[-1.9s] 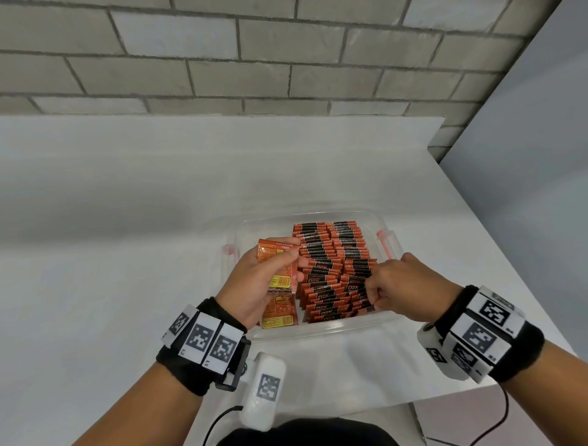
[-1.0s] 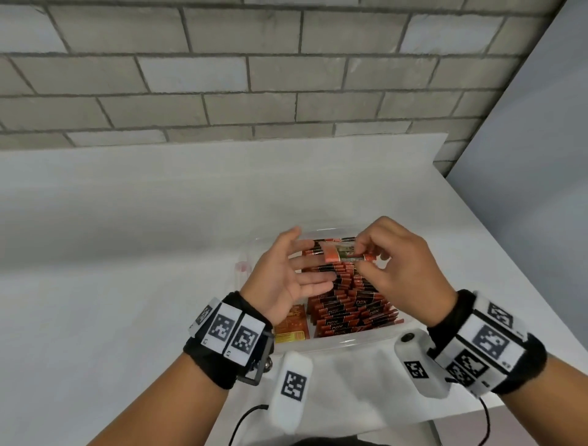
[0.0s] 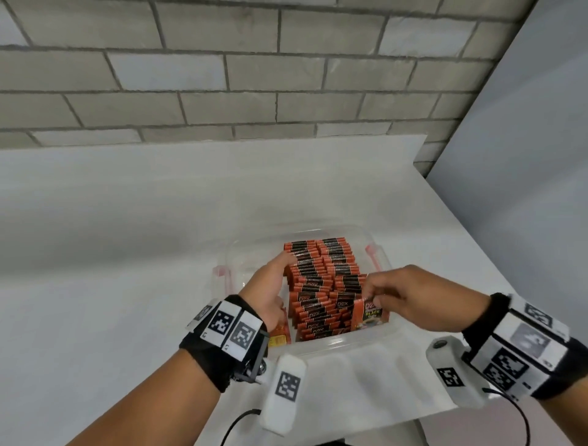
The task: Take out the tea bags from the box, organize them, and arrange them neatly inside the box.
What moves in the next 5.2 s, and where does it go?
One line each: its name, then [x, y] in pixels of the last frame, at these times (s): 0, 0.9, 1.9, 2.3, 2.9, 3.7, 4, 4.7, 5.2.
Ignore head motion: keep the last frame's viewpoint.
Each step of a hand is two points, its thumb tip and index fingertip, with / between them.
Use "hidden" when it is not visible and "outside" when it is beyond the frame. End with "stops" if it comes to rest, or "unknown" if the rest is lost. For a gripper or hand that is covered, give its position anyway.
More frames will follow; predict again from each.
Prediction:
orange tea bag sachet: [279, 335] [279, 335] [279, 335] [279, 335] [279, 335] [279, 335] [279, 335] [279, 335] [259, 331]
left hand: [304, 260]/[305, 268] [307, 265]/[306, 272] [307, 268]/[307, 284] [306, 266]/[309, 281] [302, 257]/[314, 276] [288, 228]/[278, 251] [289, 227]/[283, 251] [220, 282]/[219, 268] [222, 277]/[219, 266]
right hand: [369, 300]/[363, 305] [366, 312]/[355, 319] [349, 244]/[359, 253] [351, 253]/[354, 264] [340, 250]/[344, 268] [343, 230]/[346, 250] [340, 228]/[339, 249] [232, 306]/[244, 298] [243, 326]/[250, 314]

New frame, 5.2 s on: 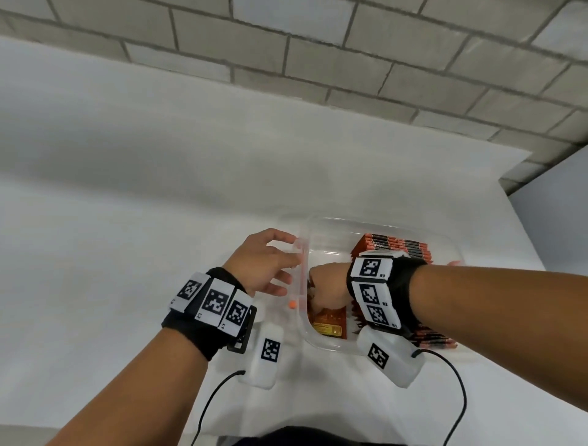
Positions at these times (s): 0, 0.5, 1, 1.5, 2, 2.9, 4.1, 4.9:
orange tea bag sachet: [329, 320] [327, 319] [320, 280] [391, 280] [438, 266] [410, 285] [354, 281] [349, 281]
orange tea bag sachet: hidden hidden [349, 298] [434, 271] [433, 257] [417, 284] [389, 338] [383, 339]
left hand: [304, 255]/[299, 242] [304, 255]/[299, 242] [294, 233]/[292, 224] [377, 268]/[383, 261] [437, 257]/[421, 238] [432, 279]/[412, 259] [350, 265]/[343, 247] [347, 267]/[344, 250]
right hand: [308, 308]/[310, 296] [312, 323]/[300, 293] [328, 284]/[333, 274] [435, 248]/[427, 241] [452, 258]/[454, 266] [440, 275]/[436, 254] [408, 337]/[407, 339] [404, 338]/[400, 341]

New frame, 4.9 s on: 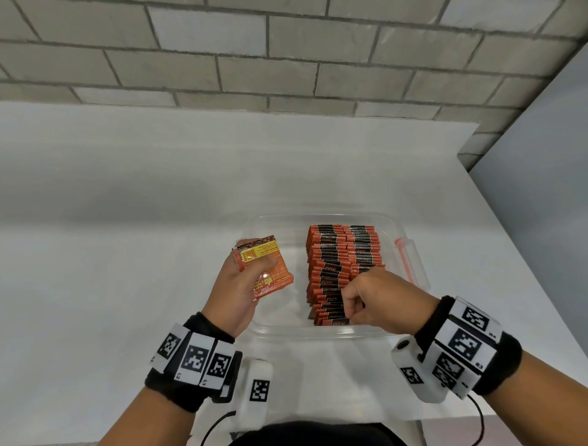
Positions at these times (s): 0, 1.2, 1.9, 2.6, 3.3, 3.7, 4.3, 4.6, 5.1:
orange tea bag sachet: [263, 267] [371, 267] [385, 311] hidden hidden hidden hidden hidden hidden
left hand: [276, 257]/[272, 242] [364, 265]/[367, 247] [321, 251]/[321, 254] [321, 250]/[315, 254] [319, 251]/[309, 258] [323, 256]/[325, 285] [332, 258]/[345, 281] [329, 256]/[335, 275] [329, 237]/[340, 261]
right hand: [349, 317]/[345, 320] [376, 257]/[377, 220] [389, 300]/[377, 301] [391, 306]/[385, 313] [377, 300]/[383, 296] [371, 253]/[374, 265] [373, 261]/[362, 275] [372, 258]/[362, 271] [371, 244]/[362, 258]

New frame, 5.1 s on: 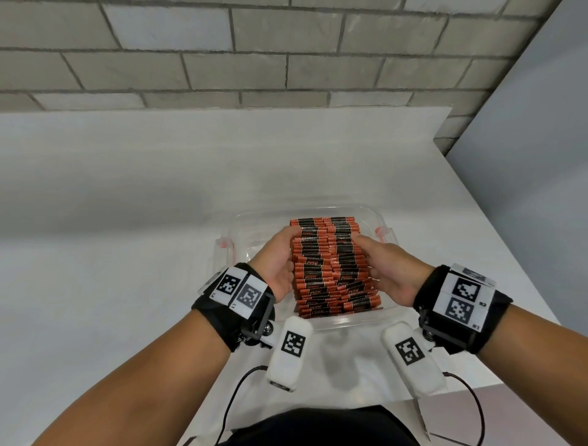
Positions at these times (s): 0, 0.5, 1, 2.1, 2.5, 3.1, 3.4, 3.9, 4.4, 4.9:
left hand: [307, 230]/[319, 253] [298, 220]/[308, 238] [303, 198]/[312, 228] [302, 208]/[316, 233] [297, 217]/[284, 243] [312, 240]/[317, 266] [312, 246]/[311, 267] [312, 245]/[322, 264] [313, 245]/[323, 264] [317, 253]/[319, 277]
right hand: [350, 234]/[342, 248] [341, 216]/[349, 235] [342, 202]/[336, 225] [338, 202]/[332, 228] [346, 206]/[345, 229] [346, 232]/[349, 248] [347, 238]/[353, 245] [341, 235]/[356, 245] [337, 234]/[341, 255] [344, 244]/[337, 268]

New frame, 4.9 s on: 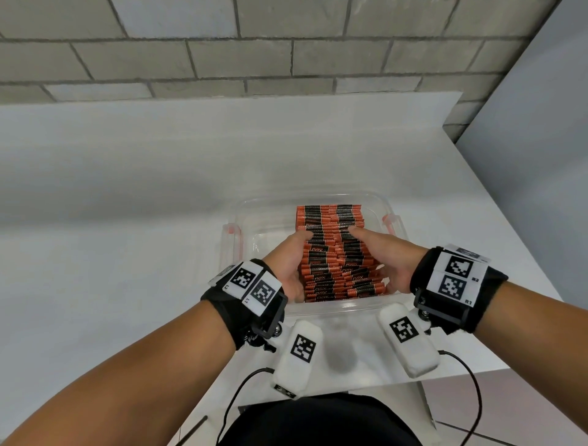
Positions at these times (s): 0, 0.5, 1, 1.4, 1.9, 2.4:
clear plastic box with pink latches: [315, 252] [315, 252] [315, 252] [307, 219] [296, 166] [293, 138]
stacked rows of orange and black tea bags: [336, 252] [337, 255] [336, 254] [325, 216] [311, 162] [305, 135]
left hand: [321, 238]/[323, 260] [317, 240]/[321, 262] [213, 250]/[212, 258] [222, 229]/[211, 222] [235, 183]/[229, 183] [234, 151]/[231, 151]
right hand: [348, 229]/[342, 254] [344, 229]/[339, 257] [408, 246]/[421, 239] [391, 219]/[399, 214] [364, 175]/[367, 170] [352, 147]/[359, 141]

